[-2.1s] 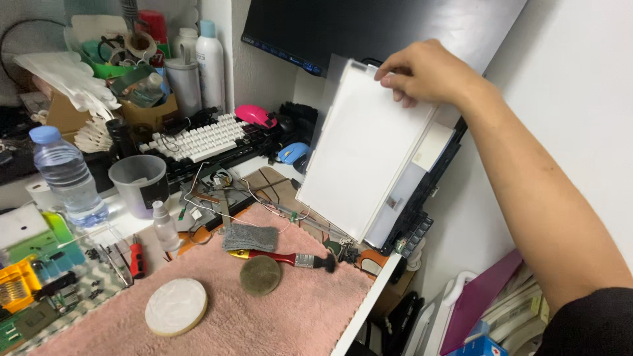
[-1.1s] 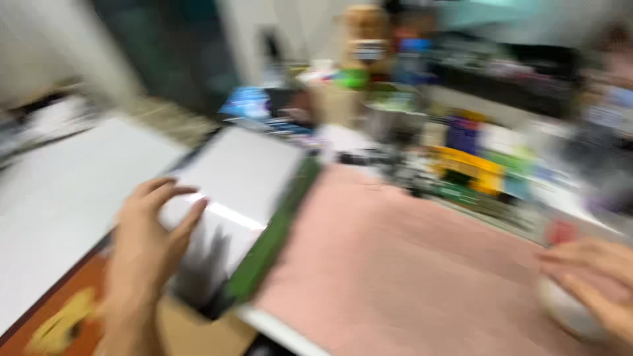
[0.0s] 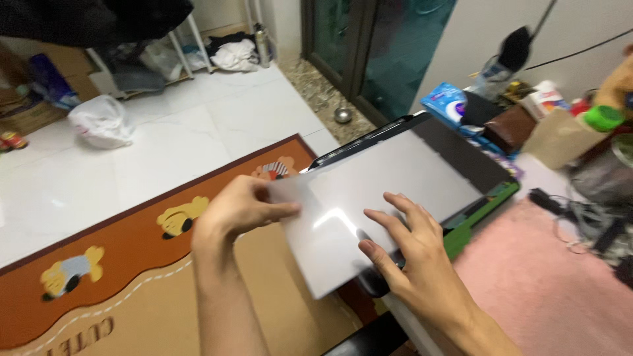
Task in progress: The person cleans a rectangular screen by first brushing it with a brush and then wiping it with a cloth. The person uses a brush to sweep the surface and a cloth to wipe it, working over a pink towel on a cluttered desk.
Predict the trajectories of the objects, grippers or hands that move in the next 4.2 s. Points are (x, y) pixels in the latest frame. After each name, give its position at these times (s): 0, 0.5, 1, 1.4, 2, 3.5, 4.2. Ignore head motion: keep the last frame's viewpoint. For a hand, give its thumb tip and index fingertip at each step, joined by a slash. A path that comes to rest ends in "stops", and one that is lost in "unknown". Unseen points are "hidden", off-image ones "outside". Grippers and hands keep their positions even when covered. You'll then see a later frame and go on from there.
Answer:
frosted rectangular screen sheet: (371, 203) (349, 182) (382, 195) (570, 275) outside outside outside
thin glossy clear film: hidden hidden hidden (363, 205) (452, 201) stops
left hand: (299, 210)/(287, 213) (277, 147)/(286, 141) (306, 156)/(299, 159) (311, 184)/(284, 167) outside (544, 284)/(562, 283) (531, 266)/(543, 263)
right hand: (366, 247)/(367, 215) (535, 219)/(529, 195) (515, 215)/(508, 208) outside outside outside outside

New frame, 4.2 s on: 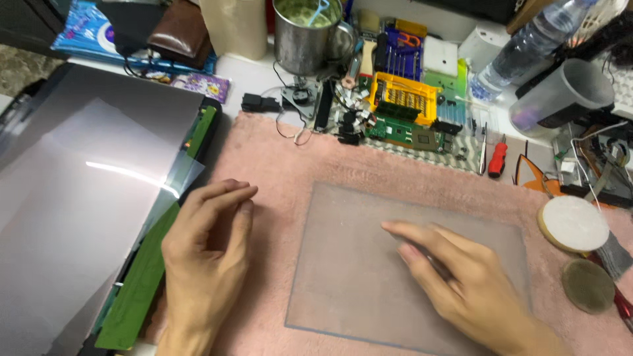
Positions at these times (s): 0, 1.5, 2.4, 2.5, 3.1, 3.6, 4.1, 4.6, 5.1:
red and gold handled brush: (621, 302) (621, 302) (621, 302) (621, 302) outside (443, 169) (455, 173) outside (320, 177)
small clear spray bottle: hidden (583, 231) (555, 145) stops
right hand: (406, 255)/(387, 231) (581, 233)/(565, 216) outside outside outside (376, 192)/(374, 189) (403, 191)/(398, 190) (556, 225)/(544, 222) (324, 200)/(324, 200)

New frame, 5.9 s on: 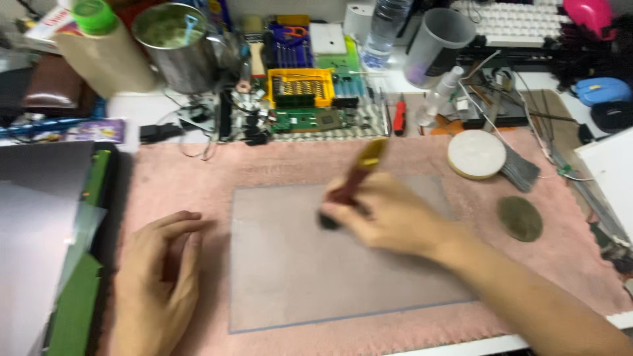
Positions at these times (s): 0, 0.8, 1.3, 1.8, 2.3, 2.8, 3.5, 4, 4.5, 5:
red and gold handled brush: (351, 184) (519, 196) (230, 239) (489, 223) (353, 237) (381, 252) (365, 271) (439, 305) (562, 258) (327, 168)
left hand: (194, 239)/(201, 225) (187, 241)/(196, 231) (178, 240)/(182, 225) (147, 235)/(161, 219) (152, 240)/(169, 222) (147, 240)/(167, 229) (185, 247)/(188, 232) (203, 258)/(201, 242) (232, 345)/(209, 245) (260, 339)/(247, 263)
right hand: (327, 209)/(326, 216) (466, 217)/(459, 211) (217, 261)/(225, 266) (436, 240)/(426, 233) (318, 258)/(317, 258) (339, 268)/(333, 269) (317, 294)/(311, 291) (380, 314)/(371, 302) (509, 256)/(493, 248) (288, 195)/(286, 186)

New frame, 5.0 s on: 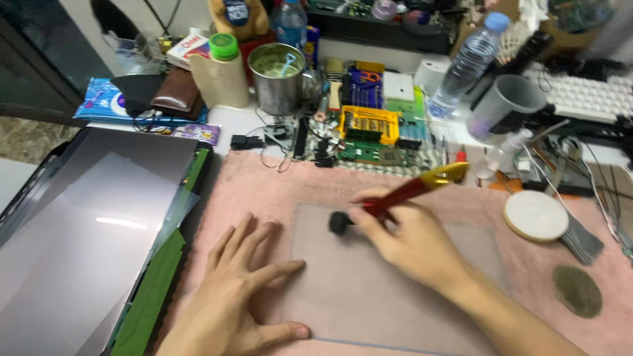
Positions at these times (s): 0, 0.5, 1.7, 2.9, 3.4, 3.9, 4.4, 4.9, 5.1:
red and gold handled brush: (398, 197) (336, 175) (351, 192) (379, 189) (397, 199) (418, 202) (431, 192) (435, 204) (450, 199)
left hand: (308, 338)/(306, 267) (309, 334)/(304, 261) (311, 334)/(305, 262) (292, 289)/(295, 255) (296, 268)/(291, 233) (298, 269)/(290, 229) (295, 270)/(290, 231) (294, 269)/(290, 236) (291, 269)/(289, 237)
right hand: (357, 214)/(353, 207) (307, 196)/(312, 205) (323, 206)/(323, 210) (363, 204)/(375, 218) (372, 214)/(364, 218) (389, 226)/(384, 234) (412, 215)/(419, 229) (417, 214)/(417, 218) (428, 222)/(431, 231)

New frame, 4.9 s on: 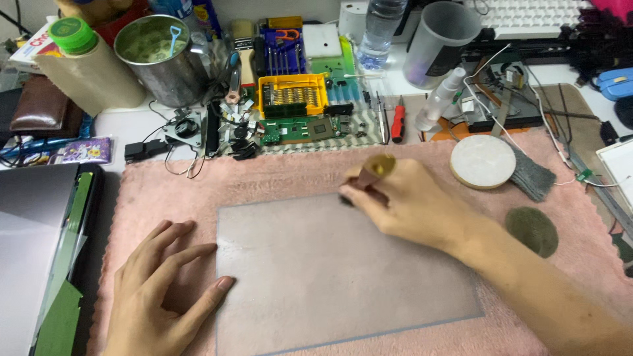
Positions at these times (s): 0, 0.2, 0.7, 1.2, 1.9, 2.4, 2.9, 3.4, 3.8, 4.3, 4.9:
red and gold handled brush: (366, 178) (381, 168) (412, 164) (427, 177) (450, 160) (479, 178) (498, 216) (480, 200) (461, 203) (421, 215) (374, 231)
left hand: (227, 286)/(214, 251) (224, 286)/(213, 251) (220, 281)/(211, 249) (220, 281)/(207, 247) (220, 275)/(204, 244) unknown
right hand: (348, 194)/(350, 198) (361, 201)/(368, 208) (380, 189)/(381, 197) (384, 195)/(379, 199) (420, 181)/(424, 189) (432, 193)/(418, 188) (450, 236)/(441, 243) (439, 224)/(436, 235) (423, 223)/(424, 229) (383, 227)/(381, 220) (340, 254)/(337, 252)

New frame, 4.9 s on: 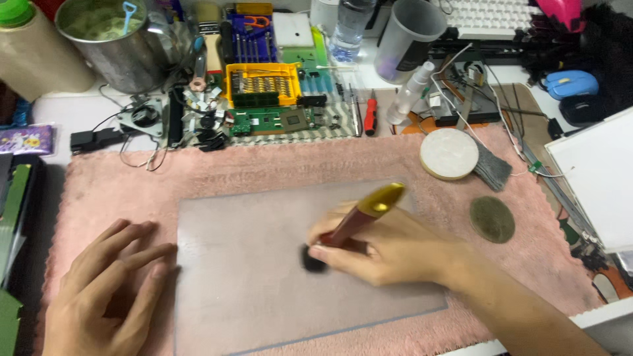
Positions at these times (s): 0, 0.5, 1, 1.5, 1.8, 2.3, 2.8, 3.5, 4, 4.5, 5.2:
red and gold handled brush: (351, 224) (314, 228) (283, 224) (262, 230) (246, 217) (225, 249) (237, 273) (256, 285) (269, 277) (281, 269) (322, 252)
left hand: (162, 269)/(167, 249) (124, 260)/(125, 296) (128, 268)/(138, 253) (109, 268)/(128, 255) (126, 265)/(122, 245) (104, 264)/(120, 250) (114, 264)/(122, 255) (129, 265)/(135, 260) (132, 266)/(138, 260) (138, 265)/(143, 259) (143, 263)/(146, 259)
right hand: (318, 248)/(314, 246) (294, 253)/(303, 257) (266, 246)/(266, 242) (215, 254)/(213, 244) (203, 244)/(209, 245) (168, 286)/(172, 276) (186, 324)/(191, 317) (199, 323)/(194, 309) (227, 306)/(238, 306) (251, 282)/(251, 275) (295, 275)/(299, 269)

